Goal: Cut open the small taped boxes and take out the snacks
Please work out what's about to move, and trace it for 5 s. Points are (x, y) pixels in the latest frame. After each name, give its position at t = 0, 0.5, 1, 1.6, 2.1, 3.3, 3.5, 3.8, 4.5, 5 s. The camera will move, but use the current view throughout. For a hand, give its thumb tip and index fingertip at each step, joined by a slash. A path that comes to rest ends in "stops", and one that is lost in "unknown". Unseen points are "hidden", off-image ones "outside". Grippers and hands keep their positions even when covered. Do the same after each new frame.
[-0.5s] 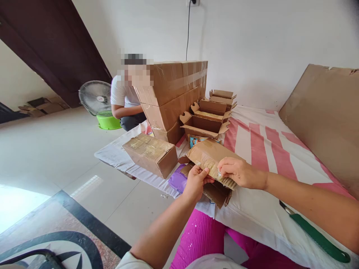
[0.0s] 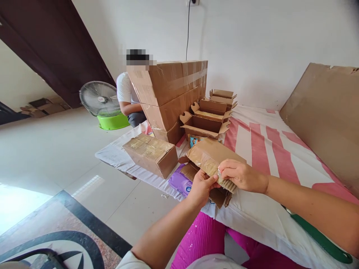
small cardboard box with taped flaps: (212, 170) (212, 170) (214, 169) (215, 170) (218, 169) (219, 170) (221, 171) (224, 172) (201, 151) (203, 151)
left hand: (222, 175)/(216, 170) (220, 177)/(215, 172) (221, 179)/(215, 172) (219, 180)/(214, 172) (218, 179)/(212, 172) (244, 193)/(246, 171) (250, 198)/(251, 176) (214, 191)/(218, 183) (208, 170)/(205, 166) (204, 164)/(203, 165)
right hand: (225, 176)/(224, 183) (230, 176)/(228, 185) (237, 177)/(233, 186) (237, 181)/(231, 174) (231, 191)/(226, 193) (239, 196)/(249, 173) (240, 181)/(248, 164) (251, 155)/(248, 156) (231, 162)/(229, 162) (228, 170)/(228, 172)

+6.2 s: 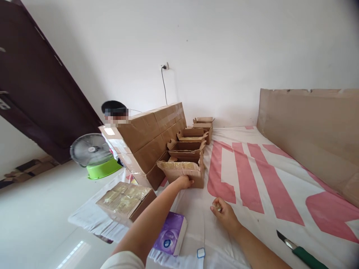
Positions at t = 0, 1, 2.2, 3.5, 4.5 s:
small taped cardboard box: (126, 205) (126, 205) (126, 205) (147, 228) (252, 235)
purple tissue pack: (169, 234) (188, 232) (201, 199) (183, 198) (183, 198)
left hand: (195, 185)/(193, 182) (183, 258)/(194, 212) (200, 213)/(198, 200) (133, 222)/(125, 215) (205, 247)/(206, 235)
right hand: (211, 207)/(214, 208) (218, 214)/(212, 208) (215, 210)/(212, 203) (202, 255)/(196, 240) outside

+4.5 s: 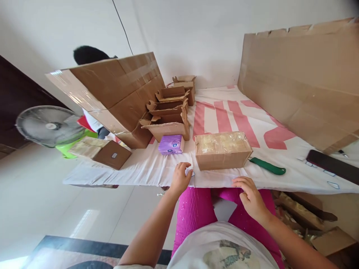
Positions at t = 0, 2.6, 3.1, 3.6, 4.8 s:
small taped box with white label: (102, 152) (111, 160) (126, 165) (126, 162) (126, 162)
green utility knife: (266, 165) (266, 165) (266, 165) (266, 165) (220, 143)
left hand: (192, 169)/(192, 163) (87, 173)/(93, 168) (100, 180)/(106, 178) (158, 161)/(155, 160) (203, 161)/(212, 155)

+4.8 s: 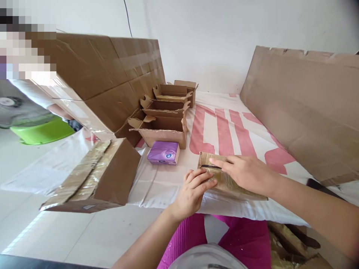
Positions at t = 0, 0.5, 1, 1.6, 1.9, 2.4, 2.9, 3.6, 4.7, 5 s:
small taped cardboard box: (230, 179) (236, 179) (238, 179) (237, 179) (236, 178) (238, 180) (232, 183) (232, 185) (228, 180) (227, 179)
green utility knife: (227, 169) (258, 176) (273, 180) (296, 185) (293, 168) (303, 207) stops
left hand: (204, 187)/(216, 182) (207, 186)/(219, 182) (209, 186)/(221, 183) (209, 186)/(222, 184) (207, 190)/(222, 187) (208, 193)/(221, 188) (207, 194)/(203, 175) (206, 192)/(207, 176) (215, 191)/(212, 172) (215, 191)/(210, 175)
right hand: (229, 167)/(212, 160) (254, 172)/(239, 169) unknown

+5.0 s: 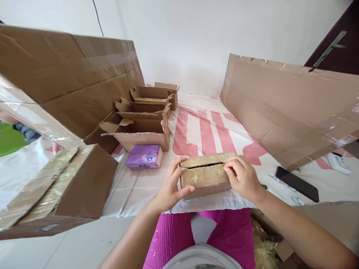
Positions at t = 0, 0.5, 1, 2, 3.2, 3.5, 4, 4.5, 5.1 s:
small taped cardboard box: (207, 175) (207, 176) (208, 176) (215, 177) (204, 182) (201, 182) (197, 181) (188, 185) (121, 187)
red snack packet: hidden hidden hidden (207, 173) (207, 173) (207, 173) (207, 173) (187, 169) (210, 184)
left hand: (195, 187)/(191, 173) (195, 182)/(193, 178) (195, 182)/(193, 179) (189, 189)/(196, 186) (173, 192)/(180, 187) (193, 185)/(187, 186) (179, 190)/(173, 172) (162, 195)/(158, 194) (123, 218)/(127, 213)
right hand: (229, 167)/(227, 172) (230, 162)/(229, 166) (231, 158)/(231, 162) (261, 168)/(257, 169) unknown

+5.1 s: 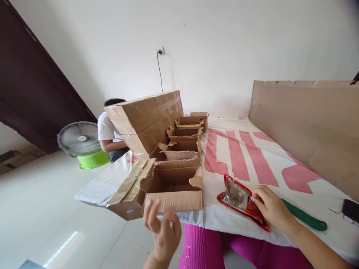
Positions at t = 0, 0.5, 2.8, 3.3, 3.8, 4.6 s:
small taped cardboard box: (174, 187) (176, 186) (184, 163) (188, 148) stops
red snack packet: (242, 202) (246, 196) (246, 196) (246, 196) (246, 196) (228, 168)
left hand: (173, 212)/(177, 207) (265, 262)/(252, 238) (187, 178)/(178, 173) (191, 161)/(184, 159) (213, 180)/(212, 179) (218, 172)/(217, 171)
right hand: (254, 194)/(256, 199) (263, 233)/(256, 238) unknown

